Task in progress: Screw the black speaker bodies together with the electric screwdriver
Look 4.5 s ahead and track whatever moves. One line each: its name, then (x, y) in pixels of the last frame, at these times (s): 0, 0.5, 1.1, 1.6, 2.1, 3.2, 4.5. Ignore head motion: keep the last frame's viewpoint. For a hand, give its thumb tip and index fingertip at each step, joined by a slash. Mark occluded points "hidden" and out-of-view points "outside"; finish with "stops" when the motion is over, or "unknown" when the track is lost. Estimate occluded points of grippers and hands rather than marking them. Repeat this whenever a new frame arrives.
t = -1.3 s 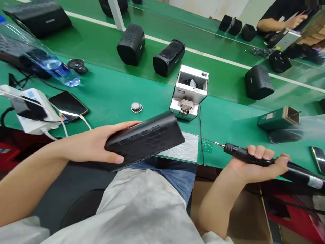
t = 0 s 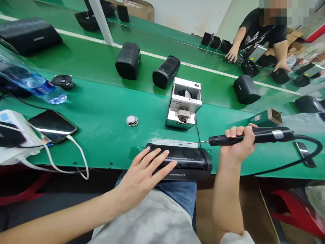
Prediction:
black speaker body: (178, 162) (178, 162) (178, 162) (178, 163) (178, 164) (184, 152) (180, 151)
black electric screwdriver: (251, 136) (243, 130) (241, 131) (246, 134) (241, 134) (296, 95) (243, 65)
left hand: (155, 169)/(173, 163) (153, 173)/(175, 166) (160, 176)/(175, 169) (159, 177)/(174, 171) (158, 176)/(174, 171) (162, 159)/(177, 146) (165, 165)/(162, 131)
right hand: (246, 127)/(250, 126) (237, 121)/(242, 122) (237, 124)/(239, 125) (245, 125)/(246, 129) (237, 125)/(240, 128) (323, 86)/outside (229, 55)/(235, 50)

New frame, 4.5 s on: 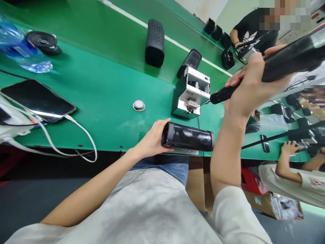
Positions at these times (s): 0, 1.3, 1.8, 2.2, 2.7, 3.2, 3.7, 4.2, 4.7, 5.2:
black electric screwdriver: (264, 71) (263, 79) (270, 92) (241, 105) (250, 95) (261, 82) (277, 63) (268, 65) (273, 95) (230, 68)
right hand: (255, 59)/(263, 56) (259, 64)/(264, 66) (263, 78)/(273, 76) (235, 100)/(247, 94) unknown

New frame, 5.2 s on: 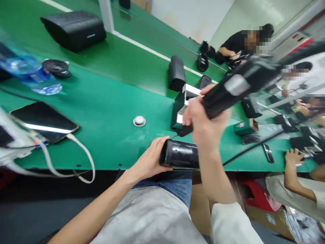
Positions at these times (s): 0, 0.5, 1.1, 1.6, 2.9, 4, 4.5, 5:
black electric screwdriver: (221, 96) (212, 103) (295, 104) (263, 88) (259, 115) (246, 111) (271, 90) (276, 104)
right hand: (194, 95)/(205, 93) (176, 105)/(191, 105) (276, 82)/(288, 80) (243, 78)/(251, 82) (239, 101)/(256, 97) (219, 108)/(222, 109) (247, 74)/(252, 83) (256, 87)/(264, 94)

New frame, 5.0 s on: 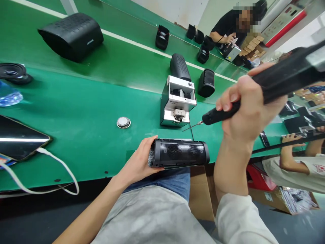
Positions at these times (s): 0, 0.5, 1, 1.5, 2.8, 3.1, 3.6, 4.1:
black speaker body: (179, 153) (178, 154) (183, 154) (181, 153) (171, 152) (175, 153) (175, 154) (178, 154)
black electric screwdriver: (264, 88) (286, 112) (264, 118) (248, 122) (293, 77) outside (311, 111) (268, 124)
left hand: (162, 166)/(159, 136) (161, 165)/(159, 136) (164, 172)/(159, 137) (163, 169)/(159, 136) (159, 159)/(157, 134) (160, 161)/(157, 136) (160, 162)/(157, 136) (160, 165)/(159, 137)
right hand: (240, 70)/(249, 78) (273, 98)/(287, 92) unknown

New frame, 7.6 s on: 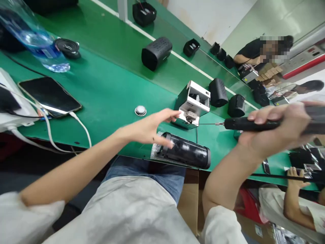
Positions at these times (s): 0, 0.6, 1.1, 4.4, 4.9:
black electric screwdriver: (279, 123) (271, 94) (263, 88) (261, 127) (267, 126)
left hand: (176, 143)/(186, 112) (180, 112)/(182, 100) (164, 162)/(171, 128) stops
right hand: (289, 104)/(298, 103) (250, 82)/(255, 87) (243, 78)/(253, 80) (258, 116)/(267, 119) (252, 115)/(259, 115)

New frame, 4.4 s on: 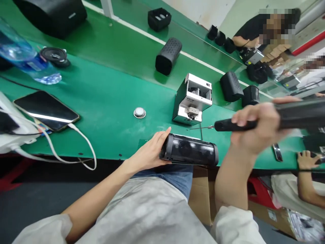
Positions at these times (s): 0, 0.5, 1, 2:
black electric screwdriver: (274, 119) (280, 116) (280, 102) (280, 70)
right hand: (269, 107)/(281, 108) (261, 105)/(269, 104) unknown

